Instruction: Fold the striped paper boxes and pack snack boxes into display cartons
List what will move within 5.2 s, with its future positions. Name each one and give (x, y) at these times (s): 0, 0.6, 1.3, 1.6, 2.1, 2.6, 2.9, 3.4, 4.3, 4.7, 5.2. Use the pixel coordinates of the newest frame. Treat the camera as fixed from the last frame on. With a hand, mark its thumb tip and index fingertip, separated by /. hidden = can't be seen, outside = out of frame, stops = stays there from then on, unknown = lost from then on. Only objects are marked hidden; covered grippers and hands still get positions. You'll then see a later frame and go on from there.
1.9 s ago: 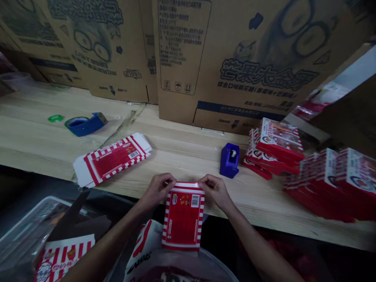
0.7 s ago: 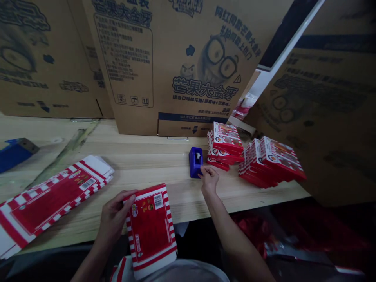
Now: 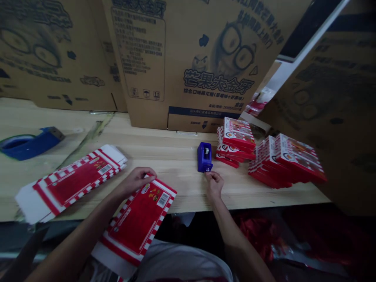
red and white striped paper box: (138, 223) (140, 232) (146, 228) (126, 178) (83, 177) (65, 156) (91, 156) (73, 159) (62, 153) stops
left hand: (156, 179)/(156, 180) (164, 188)/(163, 189) (152, 188)/(153, 186) (74, 174)/(72, 174) (45, 200)/(28, 203) (15, 174)/outside (48, 173)/(36, 177) (47, 176)/(21, 175) (100, 182)/(89, 159) (101, 197)/(93, 165) (95, 191)/(84, 160)
right hand: (207, 171)/(203, 175) (166, 195)/(171, 197) (169, 197)/(165, 195) (175, 183)/(175, 182) (176, 184)/(176, 181) (176, 185)/(175, 183) stops

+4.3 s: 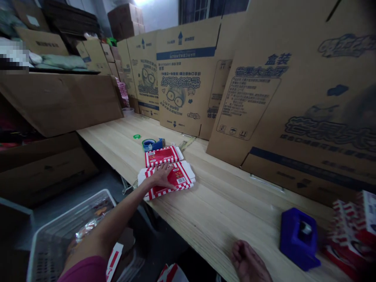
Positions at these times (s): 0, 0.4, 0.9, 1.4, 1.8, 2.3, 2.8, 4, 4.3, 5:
red and white striped paper box: (167, 178) (168, 180) (167, 180) (223, 238) (236, 271) outside outside outside outside outside
left hand: (174, 188)/(174, 167) (171, 201)/(175, 172) (171, 194)/(174, 166) (226, 261)/(219, 207) (226, 234)/(225, 233) (226, 236)/(225, 215) (227, 224)/(222, 210) (225, 218)/(212, 225) (223, 227)/(222, 229) (225, 229)/(224, 233)
right hand: (246, 248)/(243, 242) (246, 248)/(242, 241) (246, 248)/(242, 243) (228, 255)/(227, 233) (255, 265)/(248, 255) (262, 267)/(267, 244) (260, 250)/(260, 236) (242, 231)/(247, 244) (253, 245)/(247, 245) (253, 244)/(253, 247)

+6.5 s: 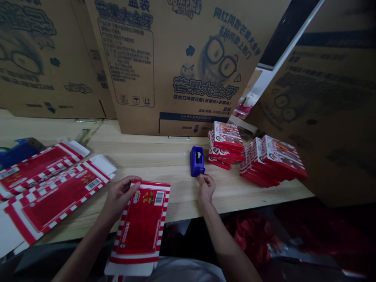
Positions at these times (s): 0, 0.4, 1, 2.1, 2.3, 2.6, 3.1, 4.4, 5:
red and white striped paper box: (140, 227) (131, 243) (132, 251) (90, 171) (33, 162) stops
red and white striped paper box: (54, 204) (54, 204) (54, 204) (54, 204) (54, 204) (56, 196) (57, 196) (110, 212) (125, 210)
left hand: (140, 184)/(140, 182) (152, 191)/(152, 191) (157, 199)/(155, 199) (24, 174)/(20, 180) outside (77, 204)/(58, 176) (78, 209)/(67, 174) (120, 236)/(118, 184) (131, 228)/(130, 182)
right hand: (201, 175)/(199, 178) (201, 176)/(201, 180) (159, 205)/(165, 206) (168, 180)/(168, 179) (170, 181)/(171, 181) (170, 181)/(171, 181) (170, 183)/(170, 183) (142, 185)/(140, 186) (159, 183)/(159, 187)

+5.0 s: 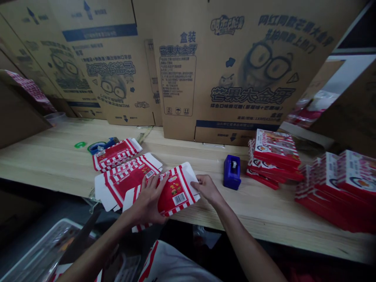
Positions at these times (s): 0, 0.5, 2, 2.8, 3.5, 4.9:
red and white striped paper box: (163, 196) (181, 184) (190, 218) (191, 225) (192, 228) (192, 233)
left hand: (165, 215)/(168, 176) (180, 201)/(170, 169) (185, 194)/(185, 184) (184, 190)/(185, 186) (184, 192)/(183, 193) (185, 200)/(185, 196)
right hand: (190, 183)/(190, 186) (183, 197)/(183, 184) (207, 197)/(213, 186) (206, 193)/(207, 193) (204, 194)/(205, 193) (237, 181)/(235, 183)

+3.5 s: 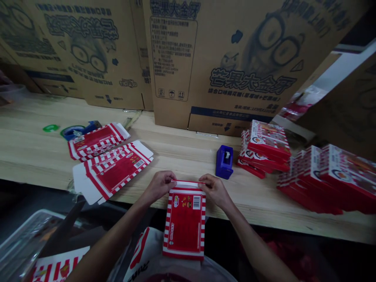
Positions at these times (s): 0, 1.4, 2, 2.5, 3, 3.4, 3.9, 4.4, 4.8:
red and white striped paper box: (185, 219) (184, 224) (159, 217) (157, 220) (170, 207) (98, 132) (92, 138) stops
left hand: (177, 184)/(176, 185) (178, 192)/(178, 187) (183, 184)/(183, 184) (185, 189)/(184, 189) (166, 187)/(168, 181) (69, 143)/(65, 145) (86, 150)/(67, 154) unknown
right hand: (198, 185)/(199, 184) (230, 171)/(227, 173) (209, 182)/(210, 187) (185, 197)/(188, 193) (191, 185)/(189, 185) (204, 177)/(202, 177) (204, 180)/(203, 180) stops

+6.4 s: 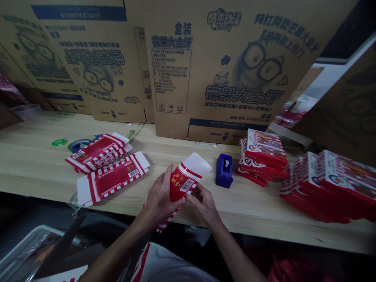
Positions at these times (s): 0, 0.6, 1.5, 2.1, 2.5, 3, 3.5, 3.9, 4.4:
red and white striped paper box: (182, 185) (177, 188) (168, 196) (203, 225) (206, 210) (189, 204) (179, 201) (177, 194) (175, 190)
left hand: (183, 198)/(172, 164) (173, 180)/(170, 170) (164, 184)/(166, 185) (186, 199)/(176, 180) (188, 186)/(186, 183) (176, 179)/(174, 176) (173, 175)/(169, 185) (173, 167)/(167, 177) (172, 173)/(174, 178)
right hand: (186, 195)/(185, 181) (190, 181)/(187, 175) (186, 196)/(184, 189) (206, 192)/(203, 180) (208, 183)/(203, 186) (198, 181)/(197, 180) (191, 180)/(192, 183) (186, 174)/(186, 176) (186, 172)/(184, 180)

